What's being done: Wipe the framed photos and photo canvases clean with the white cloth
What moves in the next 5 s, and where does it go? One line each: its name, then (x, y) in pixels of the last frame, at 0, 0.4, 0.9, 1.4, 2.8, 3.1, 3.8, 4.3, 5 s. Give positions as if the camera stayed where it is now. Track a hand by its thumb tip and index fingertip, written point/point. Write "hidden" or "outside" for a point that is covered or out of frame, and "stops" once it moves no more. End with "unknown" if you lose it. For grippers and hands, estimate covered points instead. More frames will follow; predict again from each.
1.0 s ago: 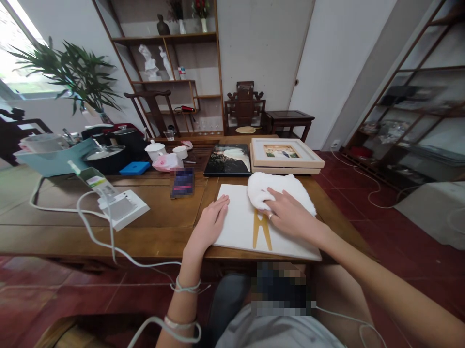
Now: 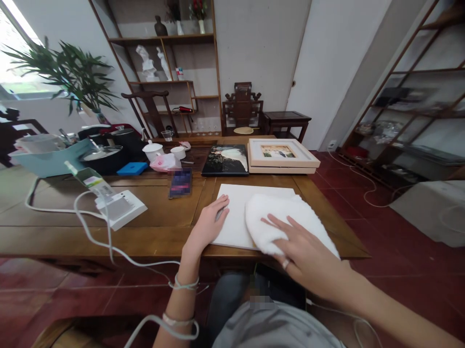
white fluffy cloth: (288, 224) (287, 186) (309, 243) (303, 220) (293, 189) (298, 206) (285, 187) (273, 218) (263, 189)
right hand: (279, 252)/(266, 250) (273, 197)/(268, 195) (289, 277)/(281, 272) (307, 246)/(290, 245) (275, 203)/(273, 200) (283, 229)/(278, 231) (266, 198)/(264, 197) (259, 245)/(255, 247) (243, 204)/(241, 200)

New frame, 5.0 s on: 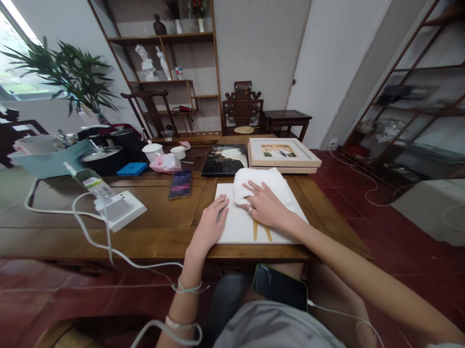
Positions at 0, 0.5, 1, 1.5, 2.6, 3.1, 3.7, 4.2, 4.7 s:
white fluffy cloth: (263, 189) (260, 221) (256, 201) (262, 218) (260, 185) (292, 191) (293, 197) (293, 195) (297, 214)
right hand: (244, 204)/(241, 201) (252, 255)/(247, 254) (241, 226)/(237, 223) (264, 241)/(261, 245) (248, 193)/(253, 199) (285, 207)/(278, 208) (286, 211)/(282, 211) (287, 212)/(279, 214) (294, 237)/(290, 241)

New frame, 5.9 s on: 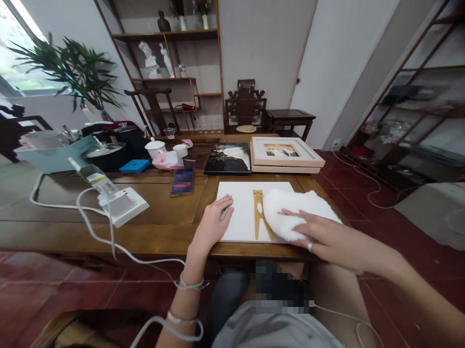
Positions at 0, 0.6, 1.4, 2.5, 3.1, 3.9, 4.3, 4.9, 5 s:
white fluffy cloth: (299, 215) (288, 192) (272, 207) (266, 208) (265, 200) (264, 199) (256, 222) (250, 184) (244, 183)
left hand: (233, 209)/(237, 201) (233, 209)/(236, 201) (233, 209)/(237, 200) (232, 208)/(239, 201) (231, 207)/(238, 201) (229, 201)/(232, 189) (226, 200)/(230, 188) (231, 206)/(237, 202) (231, 207)/(236, 202)
right hand: (296, 240)/(290, 244) (268, 207)/(266, 206) (265, 233)/(257, 234) (266, 238)/(257, 240) (253, 225)/(248, 224) (249, 220)/(243, 217) (256, 252)/(244, 254) (237, 195)/(235, 200) (233, 194)/(232, 200)

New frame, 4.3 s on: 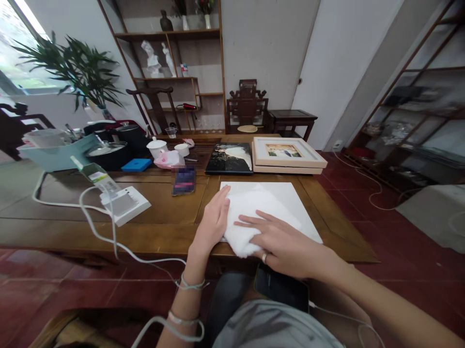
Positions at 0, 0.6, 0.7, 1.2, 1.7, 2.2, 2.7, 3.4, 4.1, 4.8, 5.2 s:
white fluffy cloth: (258, 222) (253, 185) (246, 184) (280, 184) (303, 215) (297, 195) (296, 197) (296, 197) (305, 226) (286, 192) (284, 210)
left hand: (228, 200)/(232, 188) (233, 206)/(239, 202) stops
right hand: (258, 253)/(246, 255) (240, 195)/(237, 200) (235, 194)/(234, 200) (269, 194)/(268, 199) (300, 242)/(289, 245) (295, 213)/(280, 211) (287, 217)/(276, 215) (288, 216)/(277, 216) (297, 252)/(286, 253) (271, 203)/(264, 203) (271, 238)/(262, 237)

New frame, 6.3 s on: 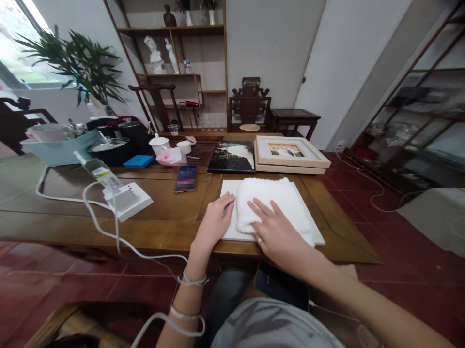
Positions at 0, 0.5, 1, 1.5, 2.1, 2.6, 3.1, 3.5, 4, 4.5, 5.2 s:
white fluffy cloth: (272, 207) (268, 207) (263, 196) (265, 220) (261, 189) (267, 227) (263, 185) (258, 183) (301, 189) (310, 227) (299, 194)
left hand: (233, 204)/(240, 199) (233, 204)/(240, 197) (229, 202)/(237, 194) (231, 203)/(239, 196) (232, 198)/(233, 184) (233, 198)/(237, 191) (236, 203)/(241, 199) stops
right hand: (258, 234)/(249, 229) (260, 231)/(254, 230) (251, 219)/(244, 214) (261, 249)/(247, 247) (248, 207)/(241, 202) (279, 263)/(263, 268) (248, 196)/(245, 200) (246, 192)/(245, 198) (292, 206)/(282, 203) (308, 261)/(298, 263) (289, 211)/(276, 209)

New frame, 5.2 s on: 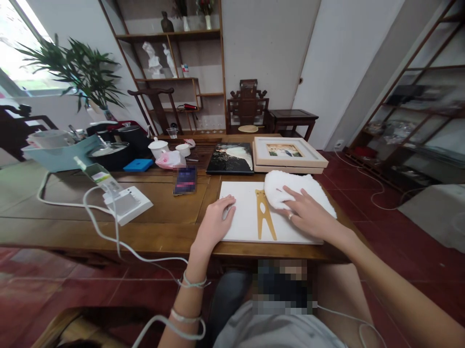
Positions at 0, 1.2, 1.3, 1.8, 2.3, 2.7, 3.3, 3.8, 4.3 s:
white fluffy cloth: (297, 194) (289, 202) (286, 213) (273, 195) (270, 205) (267, 214) (264, 189) (262, 225) (260, 192)
left hand: (234, 208)/(239, 202) (234, 208)/(239, 202) (234, 208)/(239, 201) (235, 207)/(239, 201) (234, 207)/(240, 201) (233, 206)/(241, 200) (234, 203)/(240, 201) (231, 200)/(236, 193) (233, 203)/(239, 197)
right hand: (287, 211)/(275, 210) (272, 221)/(265, 220) (274, 241)/(264, 243) (262, 215)/(254, 215) (255, 231)/(249, 227) (260, 244)/(250, 243) (249, 205)/(245, 202) (264, 261)/(253, 264) (247, 206)/(245, 209)

